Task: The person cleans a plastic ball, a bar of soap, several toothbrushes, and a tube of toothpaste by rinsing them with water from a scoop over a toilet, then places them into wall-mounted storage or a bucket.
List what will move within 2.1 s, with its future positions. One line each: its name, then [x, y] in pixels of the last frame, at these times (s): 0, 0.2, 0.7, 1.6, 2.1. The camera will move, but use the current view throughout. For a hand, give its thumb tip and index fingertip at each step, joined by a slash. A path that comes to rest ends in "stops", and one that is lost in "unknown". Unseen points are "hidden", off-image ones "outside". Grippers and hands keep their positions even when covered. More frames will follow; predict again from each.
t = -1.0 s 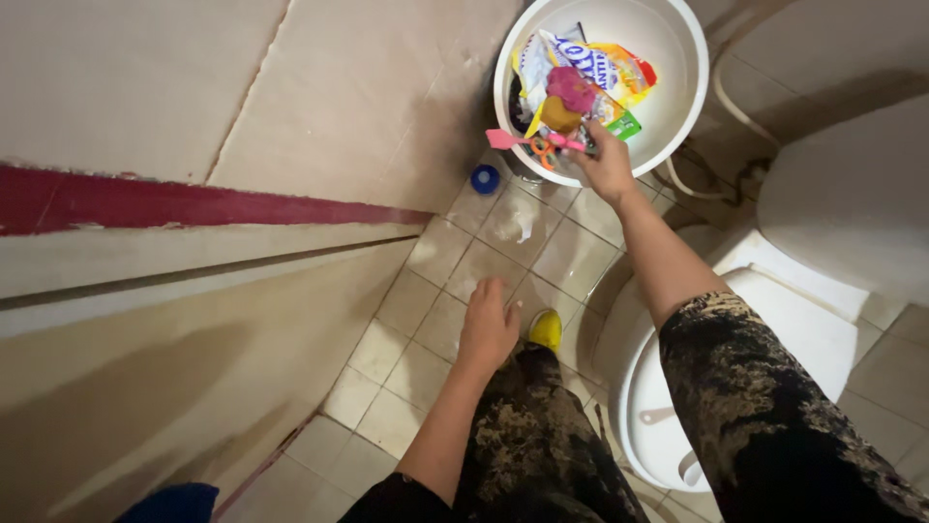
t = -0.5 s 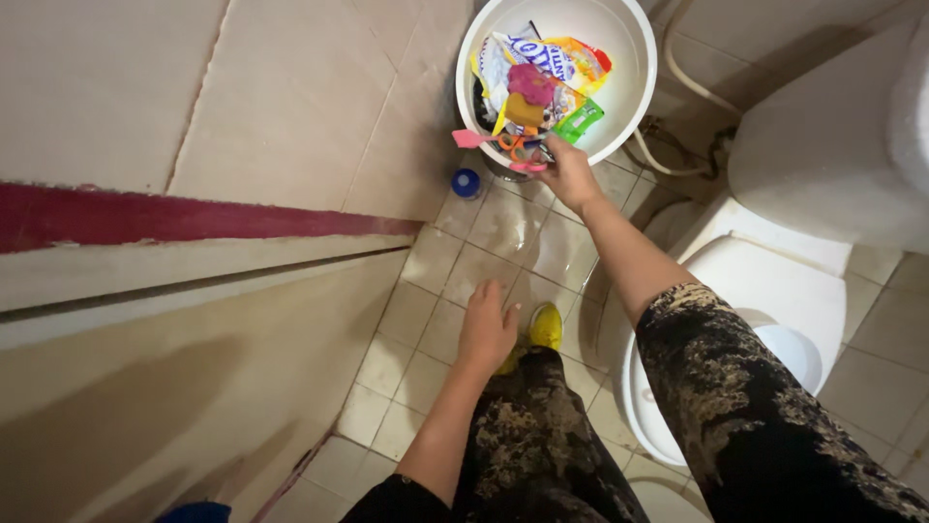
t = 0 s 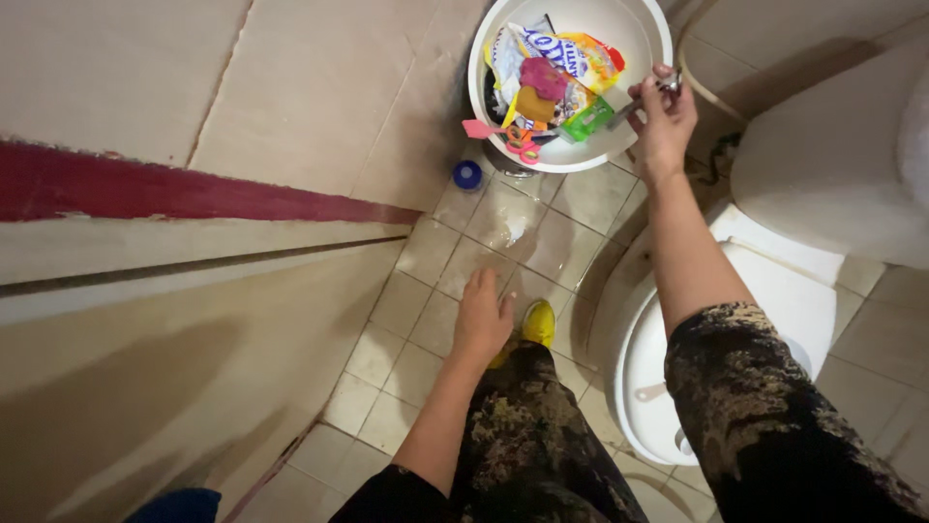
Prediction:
dark flattened toothpaste tube: [643, 99] [620, 117] [546, 138] [545, 133] hidden
pink toothbrush with head cap: [502, 141] [502, 141] [502, 141] [562, 177] [558, 173]
right hand: [641, 86]/[647, 76] [613, 91]/[609, 87] [529, 170]/[545, 154] [548, 150]/[549, 138] [557, 138]/[559, 132]

